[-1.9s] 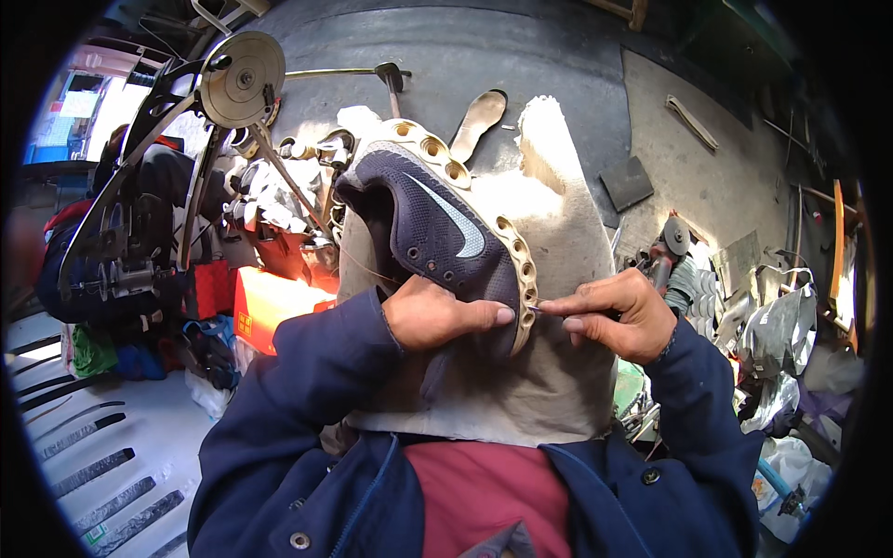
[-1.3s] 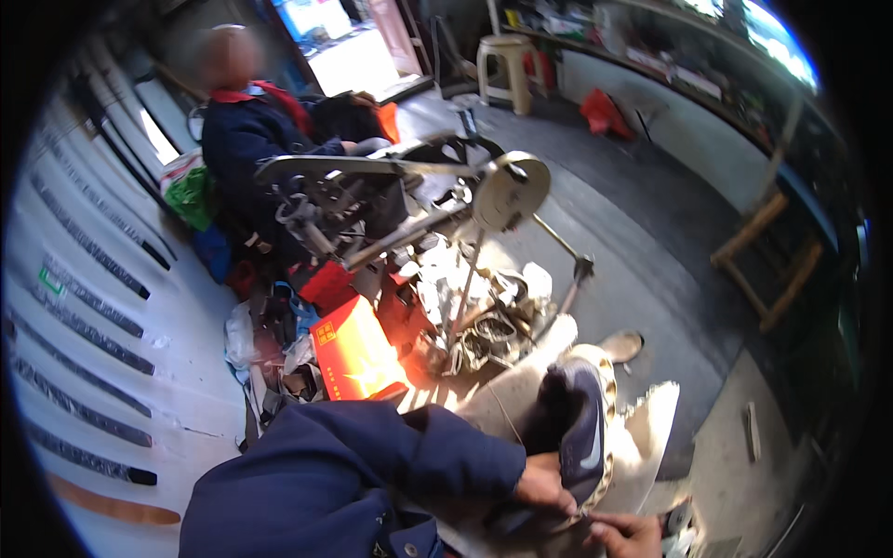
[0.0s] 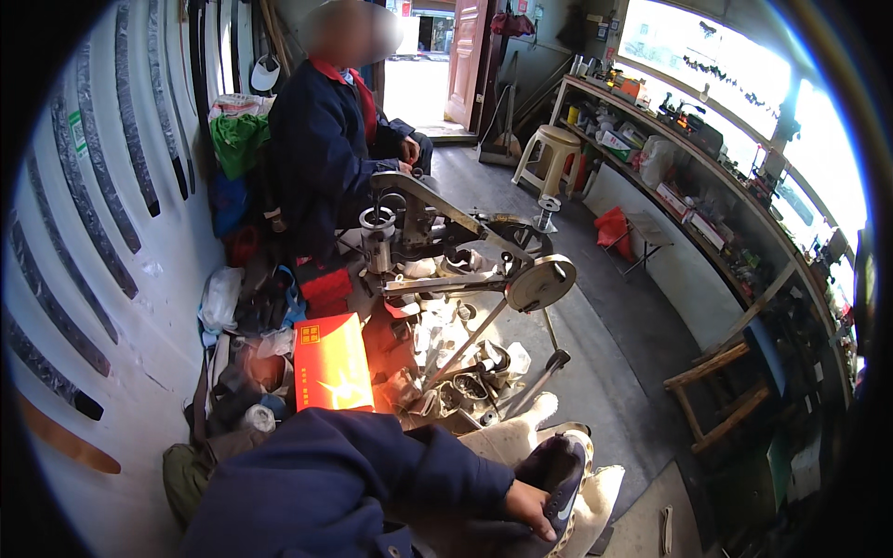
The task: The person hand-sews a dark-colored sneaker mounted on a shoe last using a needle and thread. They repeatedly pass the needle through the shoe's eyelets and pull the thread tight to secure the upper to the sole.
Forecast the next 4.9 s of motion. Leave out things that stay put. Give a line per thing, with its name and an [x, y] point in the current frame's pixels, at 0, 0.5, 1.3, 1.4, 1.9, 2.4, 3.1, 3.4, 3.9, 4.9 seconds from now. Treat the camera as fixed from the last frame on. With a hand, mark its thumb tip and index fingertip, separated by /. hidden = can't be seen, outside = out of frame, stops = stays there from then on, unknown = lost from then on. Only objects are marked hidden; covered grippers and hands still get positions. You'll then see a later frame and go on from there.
dark sneaker with cream sole: [558, 491] [563, 500] [549, 507] [549, 507] [541, 502] [549, 500] [542, 499] stops
tan sewing thread: hidden hidden hidden hidden outside [500, 455] [490, 458] [491, 459] outside [545, 556]
left hand: [545, 539]/[546, 535] [524, 515]/[527, 508] [500, 512]/[521, 507] [498, 510]/[517, 507] [545, 486]/[538, 495] [531, 551]/[542, 539] [537, 542]/[534, 536] [538, 540]/[537, 536] [540, 535]/[544, 523] [516, 468]/[511, 460]

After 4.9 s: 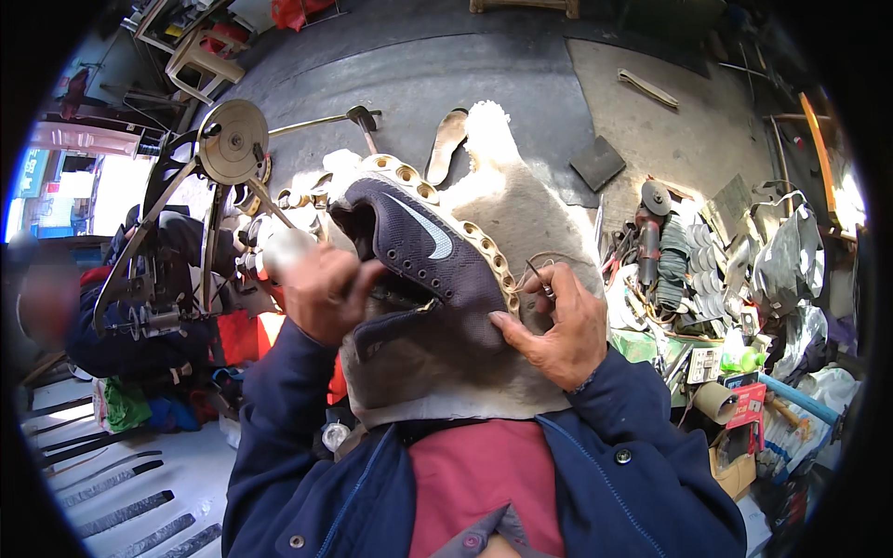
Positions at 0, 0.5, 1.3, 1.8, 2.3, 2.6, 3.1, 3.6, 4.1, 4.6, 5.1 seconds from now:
dark sneaker with cream sole: [428, 251] [428, 246] [426, 250] [428, 250] [434, 246] [425, 247] [422, 248] [429, 248] [426, 253] [412, 236] [413, 237]
metal stitching awl: [541, 282] [539, 302] [647, 276] [606, 303] [533, 297] [523, 305] [519, 307] [534, 305] [533, 306] [638, 230] [527, 309]
tan sewing thread: [541, 259] [513, 285] [536, 277] [533, 291] [412, 281] [365, 266] [363, 288] [520, 298] [521, 300] [552, 247] [537, 253]
left hand: [370, 261]/[355, 264] [486, 313]/[491, 295] [486, 282]/[483, 275] [480, 271]/[486, 265] [357, 231]/[392, 224] [218, 208]/[236, 188] [252, 243]/[271, 248] [413, 304]/[402, 254] [483, 332]/[477, 310] [474, 287]/[462, 281] [472, 297]/[467, 287]
right hand: [501, 320]/[535, 289] [529, 326]/[538, 310] [658, 250]/[638, 240] [592, 291]/[583, 311] [487, 326]/[527, 300] [478, 320]/[521, 311] [484, 313]/[521, 314] [503, 331]/[523, 310] [508, 329]/[524, 303] [617, 220]/[612, 216] [540, 327]/[515, 288]

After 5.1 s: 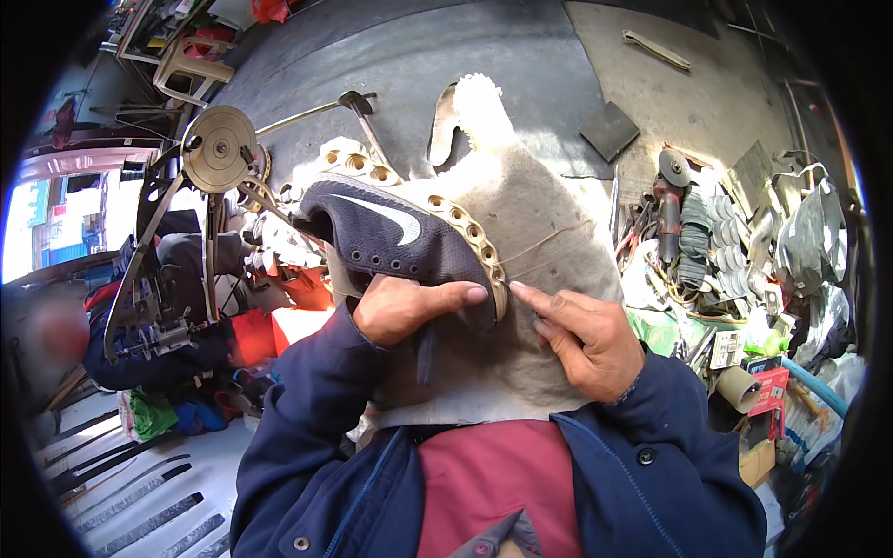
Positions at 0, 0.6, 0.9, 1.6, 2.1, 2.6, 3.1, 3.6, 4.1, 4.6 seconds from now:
dark sneaker with cream sole: [407, 234] [413, 238] [408, 233] [407, 235] [432, 214] [458, 189] [432, 217] [424, 233] [424, 244] [417, 243]
metal stitching awl: [536, 308] [536, 297] [530, 282] [529, 278] [541, 263] [547, 264] [554, 265] [551, 285] [547, 297] [547, 292]
tan sewing thread: [544, 241] [544, 241] [544, 241] [544, 241] [544, 241] [544, 241] [544, 241] [485, 267] [394, 306] hidden
left hand: [475, 296]/[471, 283] [480, 300]/[474, 290] [487, 294]/[485, 276] [485, 294]/[490, 275] [520, 270]/[514, 257] [534, 257]/[522, 271] [506, 272]/[506, 240] [427, 280]/[440, 258] [319, 293]/[346, 300] [474, 308]/[485, 265]
right hand: [551, 327]/[521, 287] [552, 314]/[519, 281] [546, 291]/[519, 279] [553, 292]/[521, 277] [550, 277]/[531, 268] [542, 269]/[533, 257] [557, 271]/[547, 267] [555, 287]/[548, 285] [550, 304]/[540, 296] [548, 300]/[539, 293]

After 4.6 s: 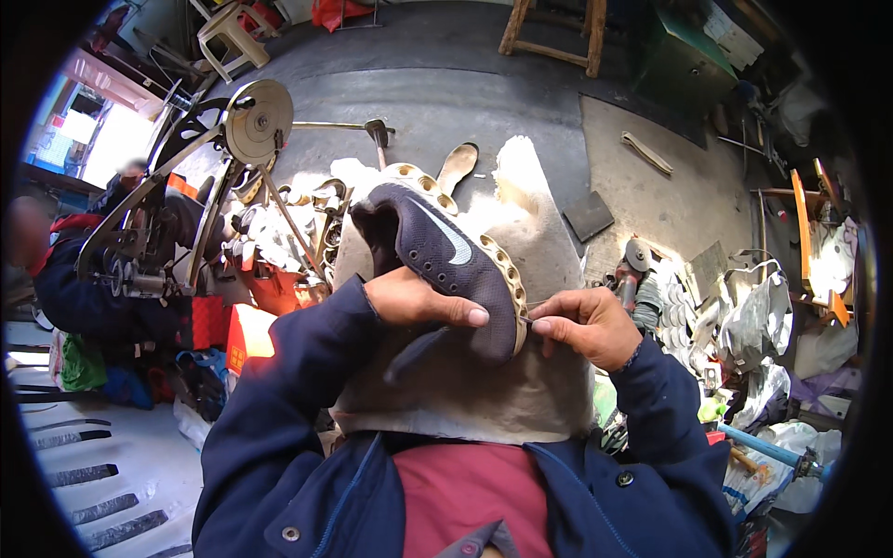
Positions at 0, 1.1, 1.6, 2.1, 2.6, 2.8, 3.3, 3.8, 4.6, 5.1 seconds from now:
metal stitching awl: [536, 321] [541, 314] [581, 327] [592, 338] [545, 301] [538, 302] [531, 341] [637, 314] [605, 317] [589, 325]
tan sewing thread: hidden [536, 310] [547, 310] [552, 299] [535, 303] [380, 247] [541, 296] [541, 298] [530, 300] [423, 271]
left hand: [486, 316]/[493, 289] [494, 287]/[497, 282] [486, 284]/[486, 269] [486, 283]/[488, 276] [380, 258]/[357, 270] [325, 220]/[309, 247] [508, 325]/[525, 312] [496, 294]/[499, 290] [493, 282]/[498, 292] [308, 211]/[340, 226]
right hand: [538, 325]/[528, 322] [527, 328]/[545, 314] [580, 337]/[574, 308] [563, 341]/[575, 338] [500, 334]/[538, 308] [500, 335]/[538, 306] [540, 354]/[536, 332] [645, 303]/[627, 304] [583, 320]/[583, 298] [607, 286]/[580, 309]

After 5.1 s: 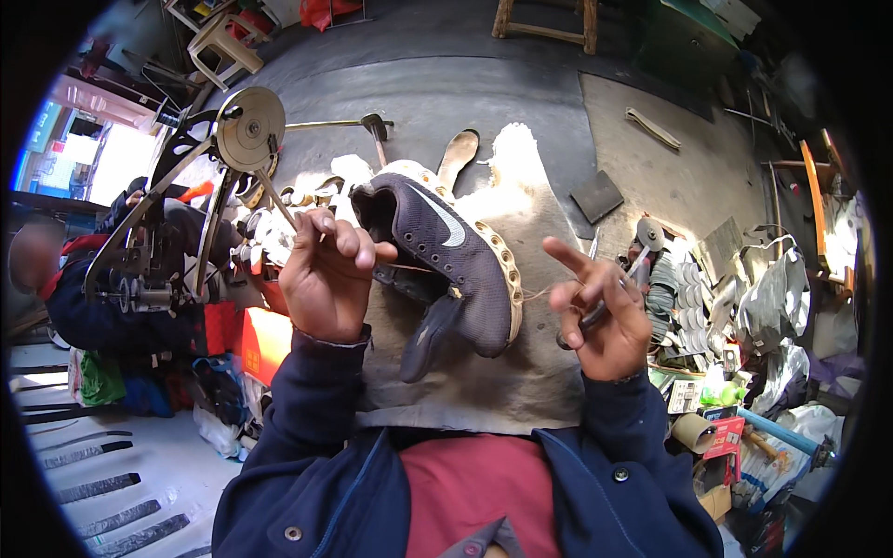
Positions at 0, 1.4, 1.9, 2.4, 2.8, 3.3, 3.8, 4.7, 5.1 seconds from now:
dark sneaker with cream sole: [442, 254] [438, 256] [441, 254] [433, 259] [439, 262] [437, 266] [433, 259] [447, 250] [452, 235]
metal stitching awl: [593, 315] [530, 313] [536, 320] [618, 285] [536, 344] [534, 336] [530, 326] hidden hidden
tan sewing thread: [412, 268] [390, 261] [577, 284] [557, 294] [564, 292] [564, 292] [564, 292] hidden hidden
left hand: [294, 215]/[325, 228] [339, 262]/[315, 233] [479, 338]/[485, 308] [497, 325]/[493, 323] [494, 325]/[488, 322] [492, 335]/[483, 335] [498, 328]/[484, 331] [526, 317]/[510, 325] [529, 315]/[528, 314]
right hand: [611, 272]/[583, 298] [500, 325]/[535, 322] [507, 333]/[537, 322] [617, 285]/[613, 268] [549, 368]/[539, 327] [556, 356]/[529, 325] [549, 340]/[524, 320] [556, 314]/[541, 303] [547, 317]/[533, 307]

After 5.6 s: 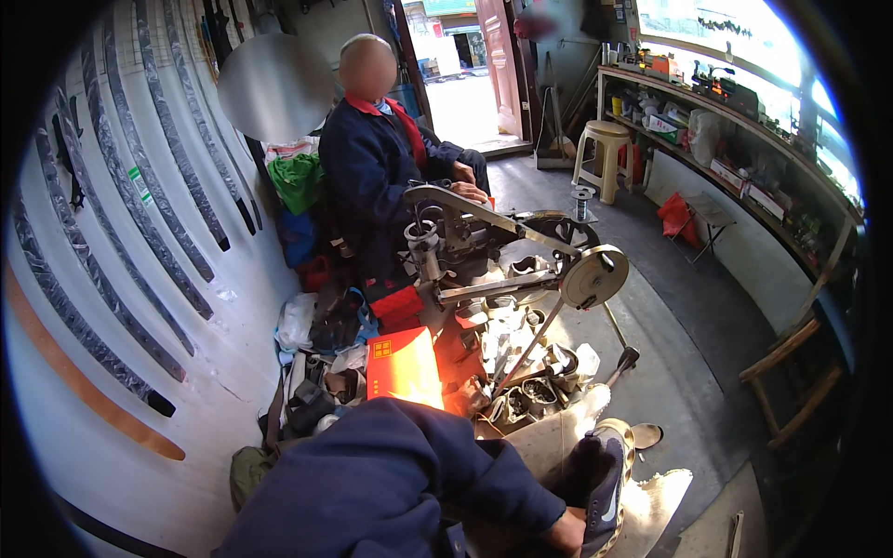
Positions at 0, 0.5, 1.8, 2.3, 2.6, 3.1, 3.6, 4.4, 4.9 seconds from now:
dark sneaker with cream sole: [600, 488] [599, 503] [599, 516] [599, 511] [599, 508] [593, 506] [594, 504] [596, 504] [588, 508]
tan sewing thread: hidden hidden [567, 467] hidden hidden hidden hidden hidden [550, 454]
left hand: outside/[564, 557] outside [579, 538]/[585, 529] [588, 554]/[587, 539] outside/[592, 552] outside outside outside/[586, 554] [588, 554]/[594, 546]

